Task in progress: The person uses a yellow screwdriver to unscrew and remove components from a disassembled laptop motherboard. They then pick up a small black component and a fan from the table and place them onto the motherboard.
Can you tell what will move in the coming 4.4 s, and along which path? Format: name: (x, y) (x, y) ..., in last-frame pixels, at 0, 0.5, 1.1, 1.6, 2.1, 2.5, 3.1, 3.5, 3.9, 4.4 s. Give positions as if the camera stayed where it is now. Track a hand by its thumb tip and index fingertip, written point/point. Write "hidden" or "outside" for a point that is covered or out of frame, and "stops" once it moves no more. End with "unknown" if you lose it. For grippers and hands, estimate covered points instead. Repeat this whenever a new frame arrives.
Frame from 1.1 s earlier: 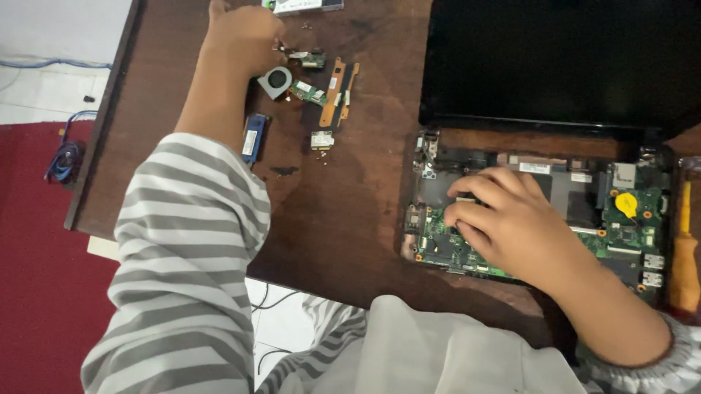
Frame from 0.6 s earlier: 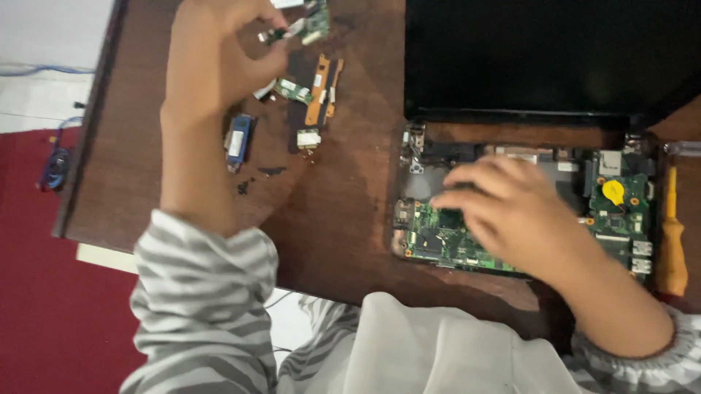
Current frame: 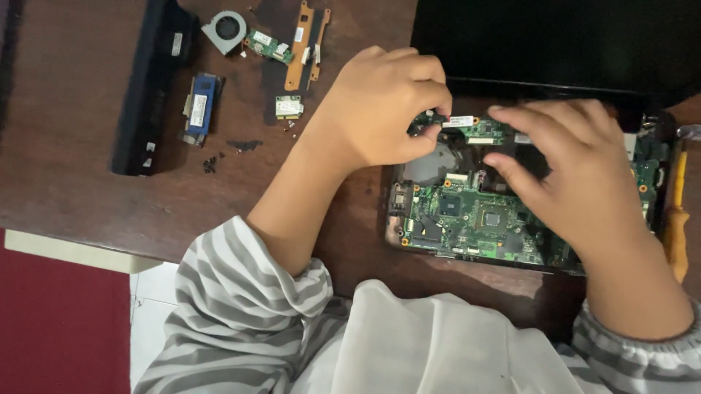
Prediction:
narrow green circuit board with white label: (466, 125) (458, 138) (456, 141) (456, 143) (452, 144) (450, 145) (450, 143) stops
left hand: (431, 125)/(438, 114) (435, 137)/(441, 132) (423, 134)/(421, 128) (422, 136)/(424, 122) (416, 135)/(421, 124) (416, 133)/(418, 126) (415, 130)/(419, 126) (413, 129)/(419, 123) (416, 140)/(424, 117) (416, 134)/(429, 114)
right hand: (488, 159)/(498, 113) (483, 160)/(486, 127) (485, 172)/(484, 132) (483, 167)/(484, 132) (478, 167)/(482, 134) (476, 169)/(479, 136) (475, 165)/(480, 136) (474, 164)/(480, 134) stops

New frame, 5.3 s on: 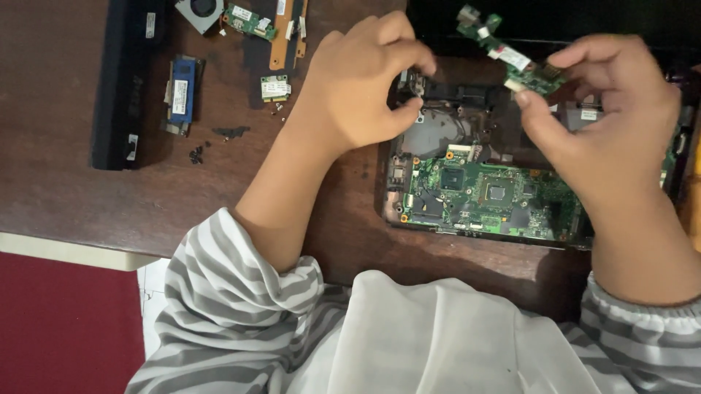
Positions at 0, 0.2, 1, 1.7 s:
narrow green circuit board with white label: (512, 58) (507, 59) (468, 86) (478, 85)
left hand: (414, 99)/(428, 69) (424, 98)/(421, 88) (412, 93)/(413, 100) (414, 100)/(420, 103)
right hand: (524, 87)/(559, 62) (521, 89)/(556, 62) (497, 112)/(505, 71) (504, 110)/(517, 73)

